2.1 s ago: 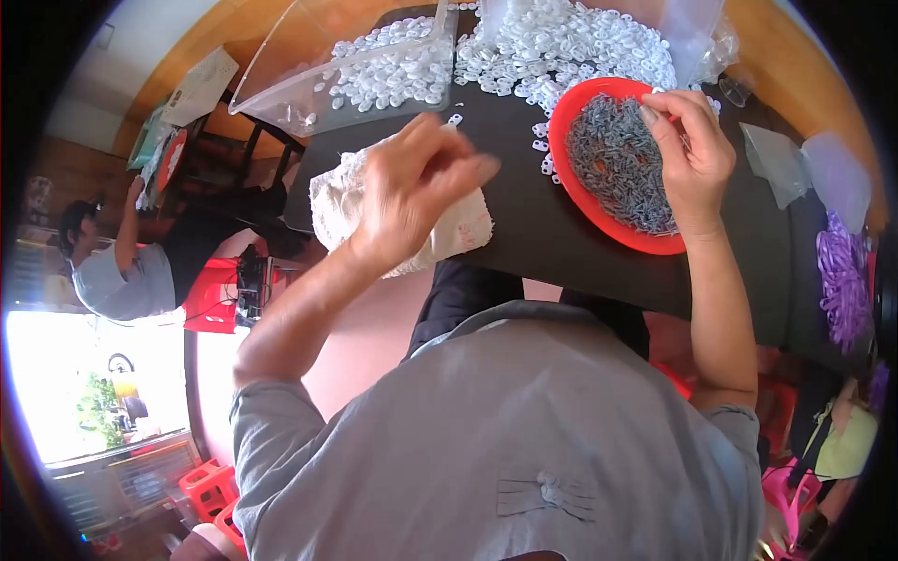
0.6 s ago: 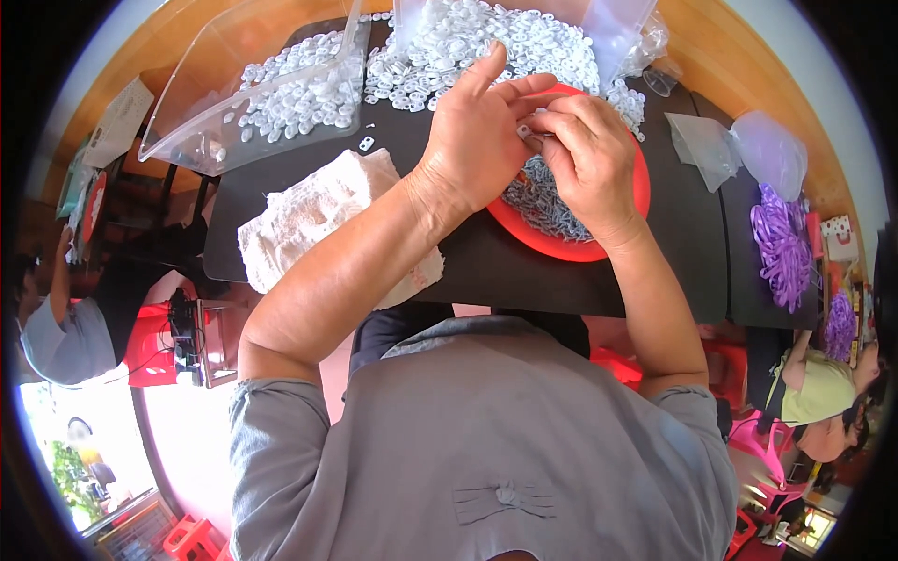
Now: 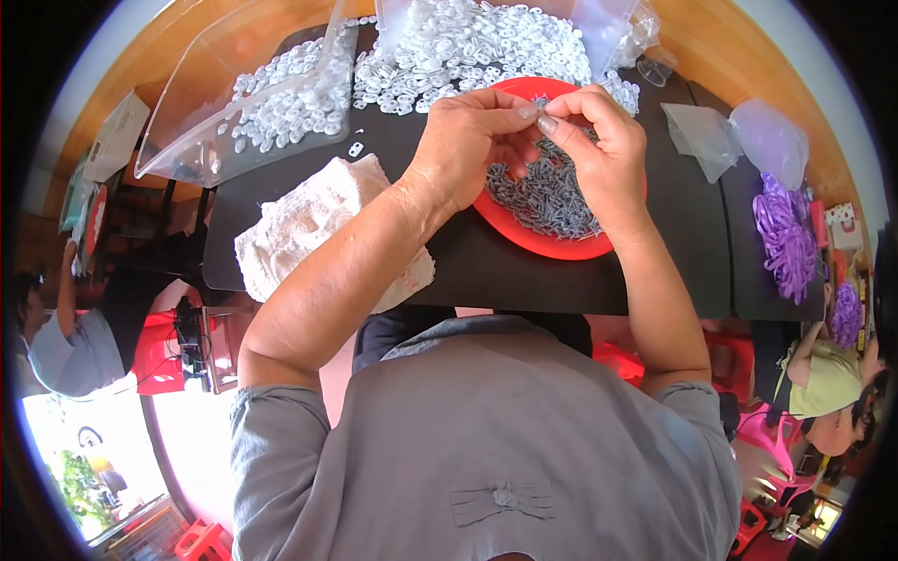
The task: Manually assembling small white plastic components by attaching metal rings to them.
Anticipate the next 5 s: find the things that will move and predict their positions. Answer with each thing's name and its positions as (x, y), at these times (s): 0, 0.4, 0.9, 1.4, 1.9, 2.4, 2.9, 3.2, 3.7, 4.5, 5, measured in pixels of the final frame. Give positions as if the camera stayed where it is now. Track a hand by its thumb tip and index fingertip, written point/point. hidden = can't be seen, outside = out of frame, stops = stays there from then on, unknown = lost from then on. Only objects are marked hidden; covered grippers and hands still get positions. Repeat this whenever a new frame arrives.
white plastic clip half: (540, 102) (541, 102) (508, 90) (504, 87) (514, 91) (526, 92) (530, 98) (526, 97) (535, 106) (533, 114) (523, 119)
white plastic clip half: (518, 119) (522, 112) (528, 104) (525, 109) hidden hidden hidden hidden (559, 94) (549, 102) (536, 112)
left hand: (528, 107)/(533, 118) (527, 105)/(538, 124) (485, 90)/(510, 98) (477, 89)/(506, 95) (487, 91)/(513, 93) (503, 92)/(524, 96) (517, 97)/(528, 101) (511, 97)/(529, 102) (526, 106)/(529, 116) (534, 118)/(532, 123) (526, 121)/(525, 127)
right hand: (551, 120)/(558, 114) (554, 117)/(558, 110) (536, 127)/(531, 116) (539, 134)/(525, 122) (531, 133)/(526, 125) (528, 133)/(523, 125) (532, 133)/(535, 129) (539, 130)/(539, 129) (561, 105)/(565, 107) (552, 111)/(559, 113) (539, 120)/(547, 119)

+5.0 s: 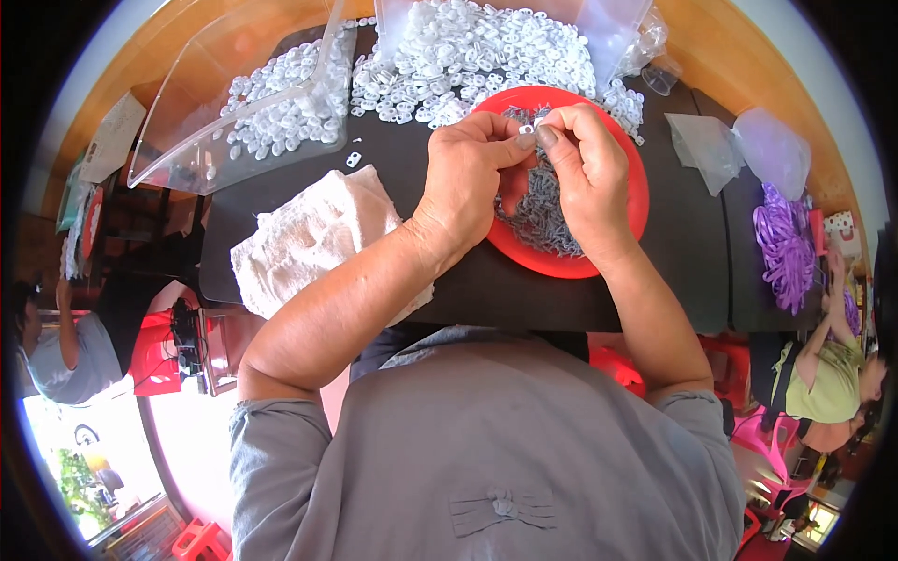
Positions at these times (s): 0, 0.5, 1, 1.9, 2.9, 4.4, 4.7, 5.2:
white plastic clip half: (540, 123) (551, 117) (543, 122) (568, 111) (546, 127) (556, 117) (552, 119) (542, 124)
right hand: (543, 132)/(551, 131) (555, 124)/(564, 128) (547, 133)/(556, 132) (581, 112)/(570, 91) (550, 129)/(555, 129) (566, 125)/(555, 101) (563, 126)/(552, 102) (554, 131)/(543, 113)

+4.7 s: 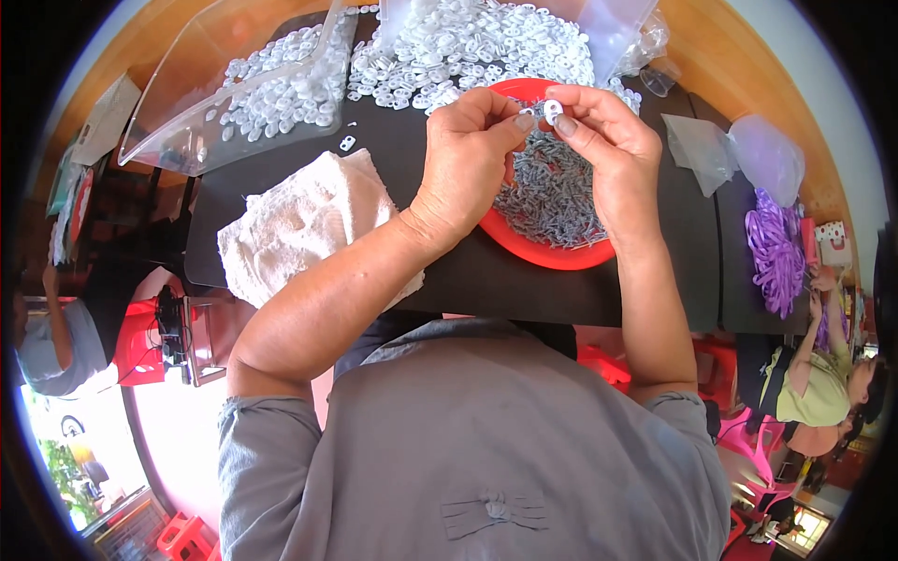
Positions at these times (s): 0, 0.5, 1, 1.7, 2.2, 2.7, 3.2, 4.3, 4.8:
white plastic clip half: (528, 114) (531, 118) (545, 130) (546, 144) (444, 22) hidden hidden hidden hidden
white plastic clip half: (553, 111) (542, 115) (554, 126) (548, 140) (442, 19) hidden hidden hidden hidden
white plastic clip half: (347, 143) (347, 143) (347, 143) (347, 143) hidden hidden hidden (559, 121) hidden
small metal ring: hidden hidden hidden hidden hidden hidden (549, 147) (562, 120) (558, 122)
left hand: (531, 116)/(525, 128) (537, 119)/(531, 128) (557, 142)/(554, 116) (571, 158)/(557, 135) (467, 25)/(457, 14) (354, 93)/(343, 94) (360, 139)/(346, 135) (549, 123)/(548, 130) (545, 130)/(538, 139)
right hand: (563, 119)/(554, 95) (554, 123)/(544, 105) (573, 122)/(553, 125) (564, 134)/(546, 153) (563, 123)/(556, 122) (552, 167)/(554, 157) (562, 143)/(563, 140) (572, 120)/(563, 117) (567, 121)/(558, 119)

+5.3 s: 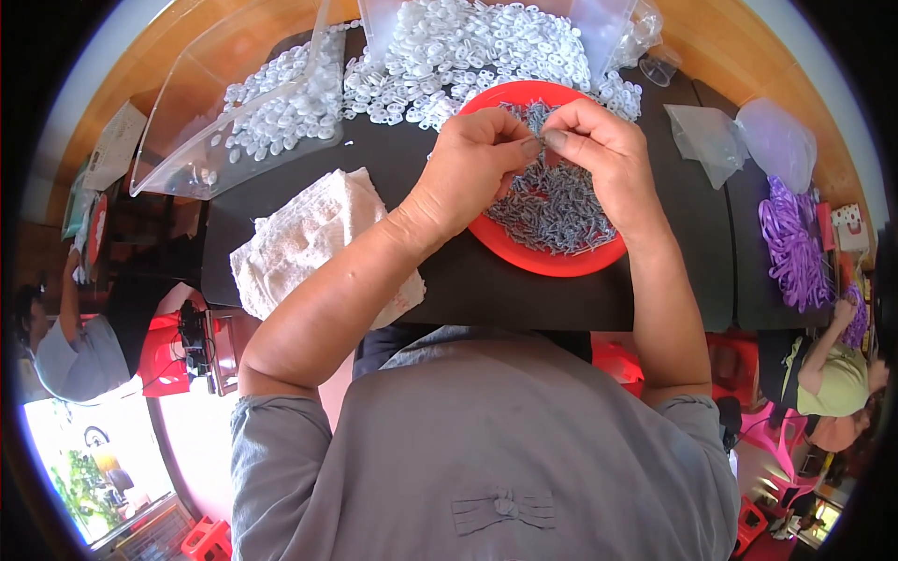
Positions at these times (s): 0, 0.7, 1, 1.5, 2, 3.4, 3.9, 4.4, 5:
white plastic clip half: hidden (533, 137) hidden hidden hidden (522, 133) stops
small metal ring: (542, 137) (538, 135) hidden hidden hidden (529, 133) stops
left hand: (535, 145)/(528, 148) (542, 156)/(537, 136) (548, 159)/(539, 142) (544, 158)/(533, 150) (529, 145)/(524, 139) (519, 133)/(517, 137) stops
right hand: (553, 133)/(547, 138) (553, 124)/(543, 125) (549, 126)/(535, 127) (562, 120)/(547, 123) (569, 115)/(550, 117) (539, 134)/(543, 131) (540, 134)/(542, 131) (540, 132)/(540, 129) (535, 130)/(536, 127)

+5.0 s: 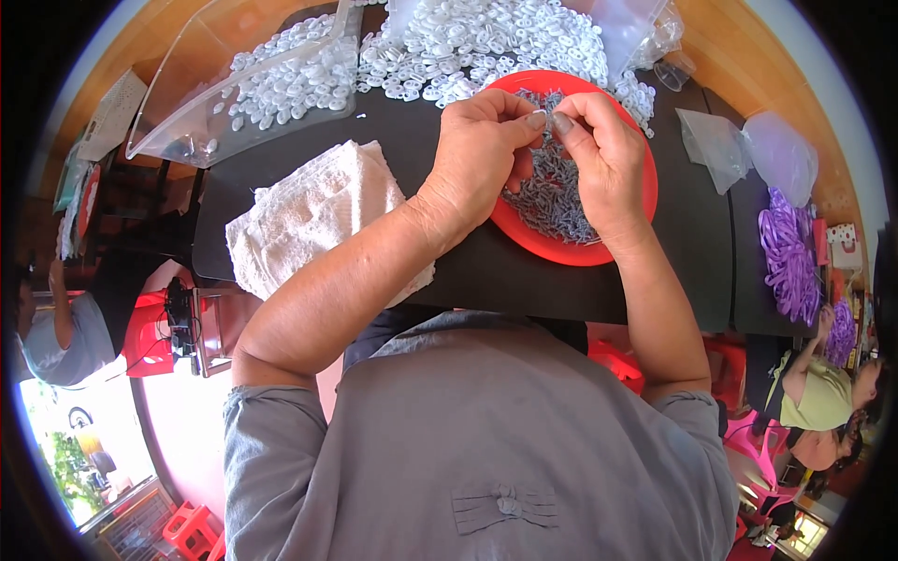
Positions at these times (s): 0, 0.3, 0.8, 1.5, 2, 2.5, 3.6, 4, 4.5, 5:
white plastic clip half: (543, 115) (538, 110) (537, 113) (541, 114) (544, 115) (539, 123) (541, 122) (540, 118) (502, 72) (501, 76)
white plastic clip half: hidden hidden hidden hidden hidden hidden hidden (460, 44) (471, 80) (486, 135)
left hand: (540, 116)/(539, 125) (539, 112)/(538, 121) (540, 115)/(537, 124) (535, 119)/(533, 126) (536, 116)/(536, 121) (538, 125)/(535, 129) (541, 128)/(534, 137) (538, 128)/(532, 135) (489, 72)/(494, 74) (491, 82)/(501, 82)
right hand: (559, 117)/(559, 115) (562, 118)/(567, 116) (555, 121)/(560, 118) (550, 122)/(548, 121) (559, 117)/(558, 116) (557, 119)/(558, 117) (479, 47)/(470, 40) (470, 51)/(470, 43) (523, 139)/(513, 124) (490, 137)/(489, 128)

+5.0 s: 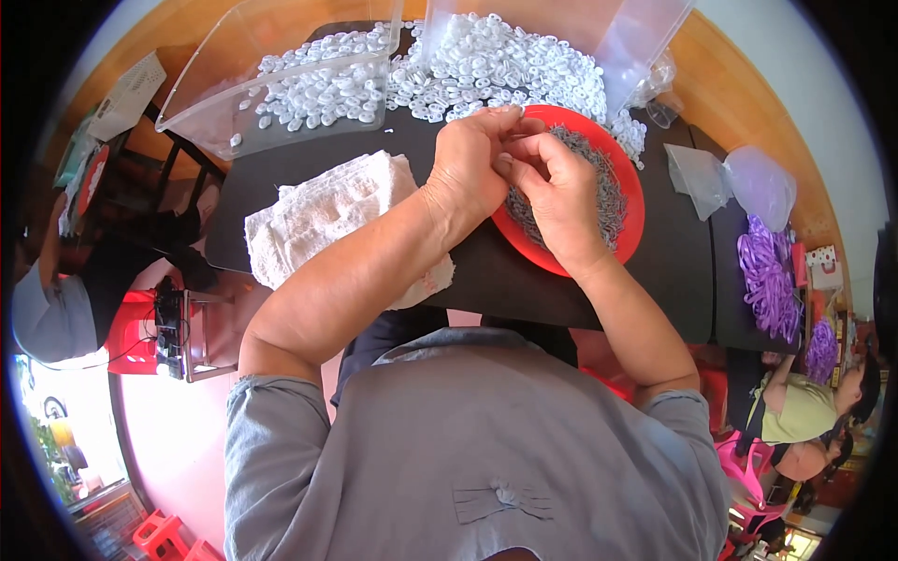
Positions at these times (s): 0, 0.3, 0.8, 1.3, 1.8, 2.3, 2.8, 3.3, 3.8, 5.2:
white plastic clip half: (519, 108) (529, 112) (550, 129) (564, 137) (563, 148) (561, 156) (567, 118) hidden hidden hidden
white plastic clip half: (504, 158) (545, 139) (568, 130) (572, 133) (567, 144) (563, 153) (571, 120) hidden hidden hidden
left hand: (510, 113)/(518, 114) (520, 113)/(524, 121) (546, 133)/(543, 139) (568, 141)/(563, 134) (578, 162)/(570, 137) (579, 166)/(563, 148) (550, 105)/(540, 104) (467, 137)/(468, 129) (468, 154)/(463, 140) (562, 159)/(557, 149)
right hand: (507, 160)/(507, 153) (546, 143)/(539, 142) (579, 130)/(566, 132) (584, 132)/(573, 138) (582, 136)/(568, 154) (578, 144)/(563, 161) (579, 112)/(570, 131) (479, 48)/(483, 43) (554, 176)/(553, 168) (578, 148)/(569, 151)

